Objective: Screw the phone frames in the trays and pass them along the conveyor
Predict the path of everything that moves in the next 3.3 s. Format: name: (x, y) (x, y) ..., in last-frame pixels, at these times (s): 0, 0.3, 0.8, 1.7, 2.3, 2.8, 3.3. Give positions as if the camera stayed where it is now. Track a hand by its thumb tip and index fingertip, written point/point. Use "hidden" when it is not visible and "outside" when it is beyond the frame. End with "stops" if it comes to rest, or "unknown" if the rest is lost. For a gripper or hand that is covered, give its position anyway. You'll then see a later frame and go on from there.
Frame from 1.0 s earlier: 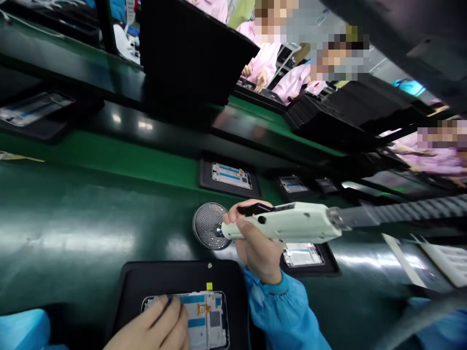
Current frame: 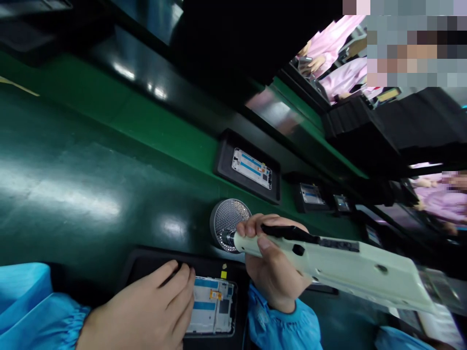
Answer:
white electric screwdriver: (332, 264) (388, 326) outside outside outside hidden hidden
phone frame with blue strips: (196, 304) (196, 304) (196, 304) (196, 304) (205, 314) outside outside
left hand: (190, 335)/(196, 295) (189, 337)/(196, 291) (189, 337)/(197, 292) (189, 330)/(196, 296) (193, 330)/(211, 306) outside outside
right hand: (258, 235)/(272, 225) (323, 288)/(348, 273) (261, 312)/(273, 290) (244, 306)/(254, 303) (352, 330)/(389, 321) unknown

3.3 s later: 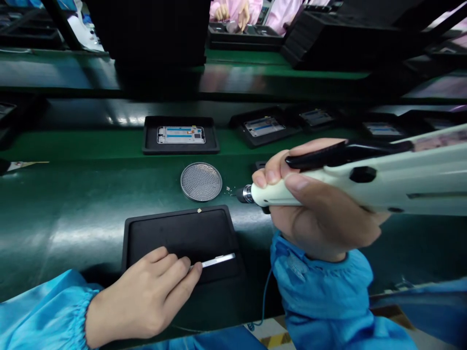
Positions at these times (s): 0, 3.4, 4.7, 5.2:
white electric screwdriver: (365, 182) (286, 152) (249, 162) (239, 185)
black foam tray: (180, 135) hidden (182, 249) (182, 249)
phone frame with blue strips: (181, 135) hidden (174, 244) (174, 244)
right hand: (289, 177)/(300, 160) (235, 157)/(243, 149) (232, 161)/(231, 143) (225, 189)/(221, 172)

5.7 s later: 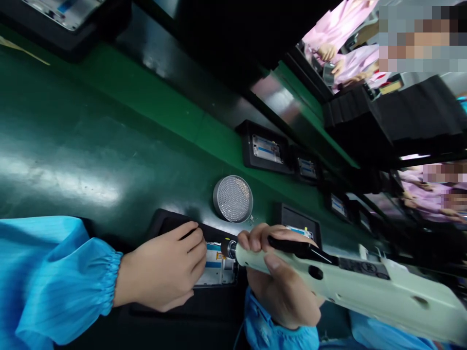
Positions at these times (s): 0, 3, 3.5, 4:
white electric screwdriver: (343, 282) hidden hidden (306, 283)
left hand: (198, 291)/(202, 257) (194, 305)/(198, 285) (191, 292)/(200, 280) (192, 288)/(201, 271)

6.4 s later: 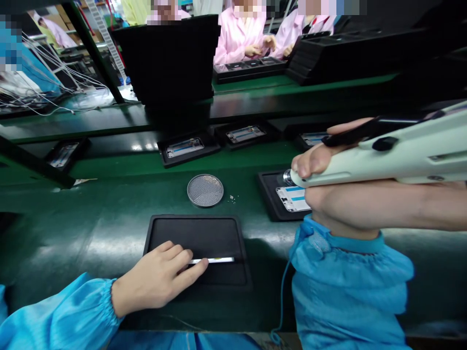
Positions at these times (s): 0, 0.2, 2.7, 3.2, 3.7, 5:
white electric screwdriver: (383, 157) hidden hidden (308, 145) (230, 156) (193, 196)
black foam tray: (188, 148) (188, 148) (188, 148) (150, 167) hidden (195, 252)
phone frame with blue strips: (185, 147) (185, 147) (185, 147) (146, 159) hidden (208, 258)
left hand: (186, 269)/(205, 260) (187, 271)/(206, 260) (139, 156)/(137, 151) (150, 197)/(157, 194) unknown

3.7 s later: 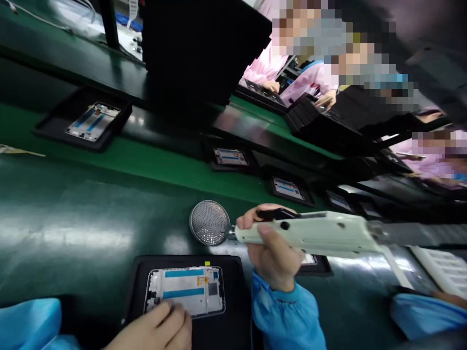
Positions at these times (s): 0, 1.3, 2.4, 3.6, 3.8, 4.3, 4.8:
white electric screwdriver: (306, 232) (272, 304) (228, 294) outside hidden hidden hidden
phone frame with blue strips: hidden (194, 307) (194, 307) (204, 338) (203, 336) stops
right hand: (261, 222)/(266, 210) (245, 289)/(243, 265) (203, 286)/(204, 273) unknown

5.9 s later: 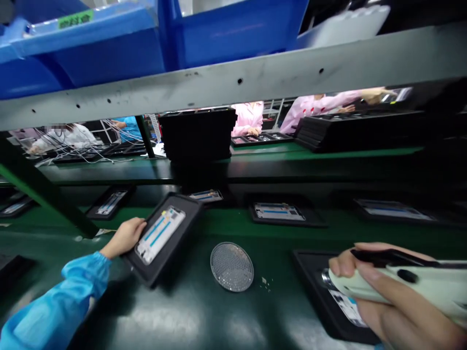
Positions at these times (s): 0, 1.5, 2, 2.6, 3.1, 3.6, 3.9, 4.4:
white electric screwdriver: hidden (257, 242) (240, 241) (236, 272) (205, 295) (265, 290) (290, 272) (275, 272)
black foam tray: (162, 236) outside outside stops
phone frame with blue strips: (161, 234) outside outside stops
left hand: (150, 227)/(149, 224) outside outside outside outside outside outside outside

